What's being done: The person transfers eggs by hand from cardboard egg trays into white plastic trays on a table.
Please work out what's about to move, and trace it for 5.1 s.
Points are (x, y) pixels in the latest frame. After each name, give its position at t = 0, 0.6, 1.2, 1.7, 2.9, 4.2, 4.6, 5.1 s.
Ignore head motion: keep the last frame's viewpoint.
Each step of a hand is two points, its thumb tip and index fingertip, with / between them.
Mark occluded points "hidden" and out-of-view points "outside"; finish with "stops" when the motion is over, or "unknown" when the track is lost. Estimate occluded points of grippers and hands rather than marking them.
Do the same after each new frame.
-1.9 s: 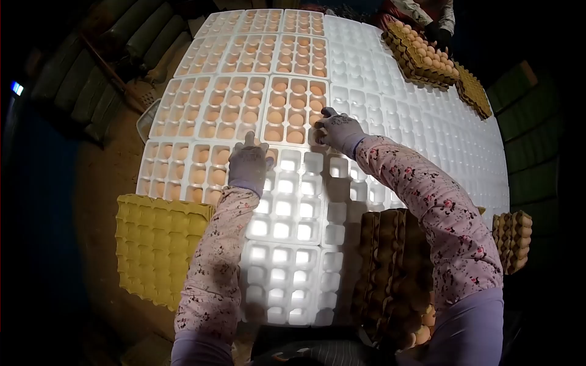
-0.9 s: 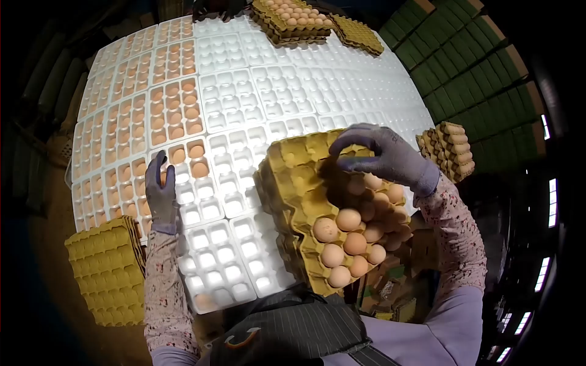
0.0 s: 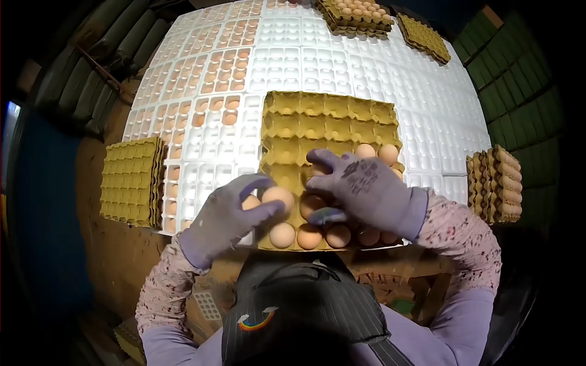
handful of brown eggs: (269, 201) (216, 212) (187, 132) (189, 138) (201, 143) stops
handful of brown eggs: (317, 188) (313, 177) (227, 123) (219, 125) stops
handful of brown eggs: hidden hidden hidden hidden (345, 171) (174, 203) (181, 174) (194, 177)
handful of brown eggs: hidden hidden hidden hidden (382, 153) (209, 231) (228, 169) (223, 161)
left hand: (276, 211)/(273, 184) (187, 203)/(223, 196) (192, 137)/(189, 128) (197, 144)/(194, 131) (362, 147)/(359, 145) (181, 206)/(182, 196) (185, 186)/(183, 172) (211, 183)/(207, 166)
right hand: (320, 211)/(318, 191) (304, 140)/(280, 186) (217, 127)/(220, 124) (204, 112)/(200, 104) (394, 157)/(393, 143) (187, 223)/(192, 217) (206, 177)/(207, 165) (209, 152)/(214, 138)

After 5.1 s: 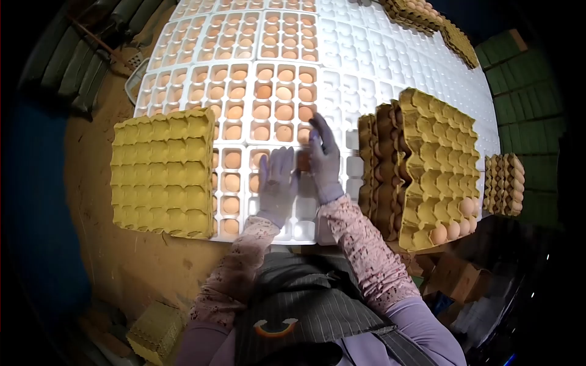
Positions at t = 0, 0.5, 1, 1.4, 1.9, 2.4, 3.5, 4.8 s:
handful of brown eggs: (307, 146) (298, 163) (298, 163) (298, 163) (298, 163) (298, 163) (298, 163) hidden
handful of brown eggs: (446, 232) (446, 232) (460, 232) (467, 233) (445, 235) (250, 225) (269, 223) (269, 223)
handful of brown eggs: (471, 212) (471, 212) (469, 203) (469, 211) (478, 248) (324, 203) (299, 216) (299, 216)
left hand: (295, 174)/(291, 152) (447, 233)/(455, 209) (473, 220)/(462, 216) (473, 238)/(477, 217) (455, 239)/(450, 219) (263, 233)/(252, 218) (406, 209)/(375, 169) (372, 175)/(364, 160)
right hand: (310, 137)/(312, 119) (474, 225)/(481, 202) (475, 213)/(475, 192) (471, 229)/(476, 213) (504, 233)/(466, 230) (316, 225)/(317, 207) (493, 214)/(501, 197) (458, 179)/(445, 175)

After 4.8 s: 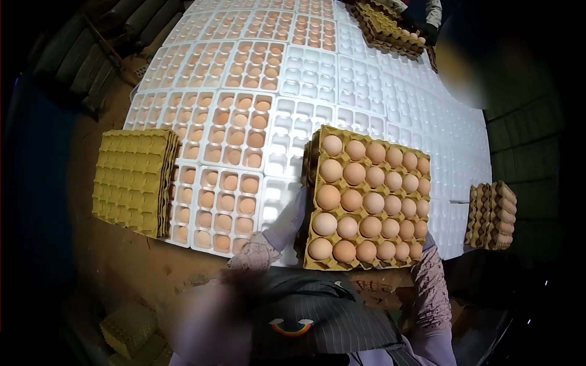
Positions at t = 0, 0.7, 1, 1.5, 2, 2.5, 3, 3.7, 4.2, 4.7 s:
yellow cardboard egg tray: (371, 199) (429, 212) (461, 217) stops
stack of filled cardboard egg trays: (364, 201) (419, 214) (453, 218) (448, 217) stops
handful of brown eggs: (331, 170) (394, 179) (441, 199) (456, 193) (456, 204) (454, 209) (380, 258) (263, 248) (286, 245) (286, 245)
handful of brown eggs: hidden hidden hidden (478, 189) (479, 190) (469, 210) (451, 238) (291, 250) (316, 245) (316, 245)
left hand: (302, 201)/(303, 186) (389, 209)/(391, 201) (437, 216)/(439, 212) (460, 192)/(462, 177) (461, 210)/(455, 193) (454, 223)/(458, 209) (374, 253)/(380, 250) (275, 242)/(276, 227) (320, 221)/(323, 203) (459, 241)/(463, 225)
right hand: (416, 210)/(403, 206) (461, 215)/(452, 208) (483, 210)/(477, 205) (489, 197)/(488, 187) (484, 181)/(476, 180) (480, 221)/(478, 214) (456, 253)/(453, 236) (293, 254)/(287, 243) (372, 265)/(371, 251) (468, 239)/(471, 227)

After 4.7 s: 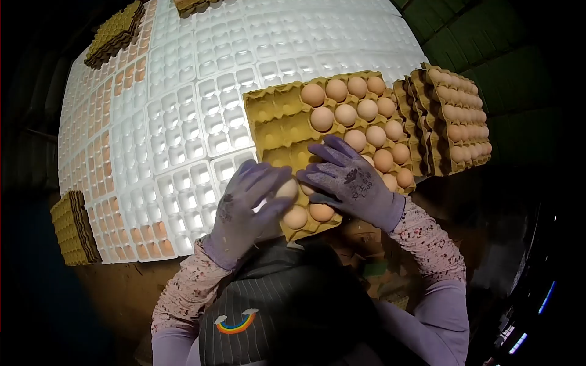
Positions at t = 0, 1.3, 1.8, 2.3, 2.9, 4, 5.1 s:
handful of brown eggs: (286, 192) (198, 190) (127, 233) (122, 207) hidden hidden (130, 206)
handful of brown eggs: (316, 186) (263, 127) (151, 210) (142, 202) hidden hidden (144, 201)
handful of brown eggs: hidden hidden hidden hidden (291, 114) (349, 74) (138, 218)
handful of brown eggs: hidden hidden hidden hidden hidden (381, 110) (163, 180)
left hand: (281, 201)/(281, 171) (157, 181)/(212, 179) (133, 240)/(124, 229) (120, 204)/(119, 193) (153, 167)/(145, 149) (362, 72)/(356, 70) (137, 221)/(135, 207)
right hand: (317, 190)/(309, 168) (259, 75)/(235, 112) (145, 220)/(139, 211) (132, 198)/(122, 188) (165, 238)/(157, 224) (390, 114)/(386, 96) (141, 179)/(149, 171)

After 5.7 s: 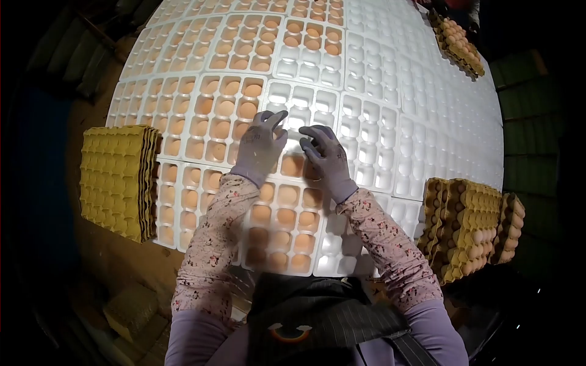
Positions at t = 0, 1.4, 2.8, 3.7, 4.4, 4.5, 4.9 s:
handful of brown eggs: hidden (476, 251) (422, 252) (286, 103) hidden hidden hidden
handful of brown eggs: hidden (476, 230) (453, 204) (324, 111) (314, 112) stops
left hand: (289, 133)/(286, 113) (488, 246)/(483, 242) (426, 247)/(418, 239) (310, 81)/(307, 64) (348, 113)/(343, 88) (426, 171)/(432, 152) (474, 273)/(481, 262)
right hand: (305, 156)/(301, 140) (494, 239)/(494, 231) (483, 206)/(463, 204) (321, 93)/(318, 74) (374, 270)/(373, 253) (392, 292)/(391, 278) (492, 271)/(498, 264)

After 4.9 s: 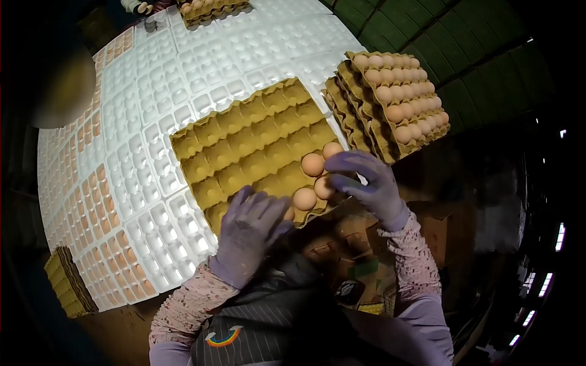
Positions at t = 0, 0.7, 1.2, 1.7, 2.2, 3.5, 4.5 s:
yellow cardboard egg tray: (258, 160) (258, 160) (258, 160) (258, 160) (258, 160) (260, 159) (72, 276)
handful of brown eggs: (289, 210) (321, 187) (280, 193) (104, 223) (78, 166) (84, 165) (84, 165)
handful of brown eggs: (330, 162) (365, 133) (359, 153) (131, 188) (93, 148) stops
left hand: (284, 220)/(283, 197) (331, 188)/(328, 161) (268, 177)/(294, 177) (90, 223)/(103, 219) (77, 166)/(75, 157) (210, 213)/(185, 179) (88, 306)/(82, 303)
right hand: (329, 191)/(325, 174) (367, 133)/(354, 126) (370, 126)/(341, 141) (101, 182)/(114, 183) (83, 159)/(82, 151) (338, 132)/(336, 131) (111, 294)/(102, 273)

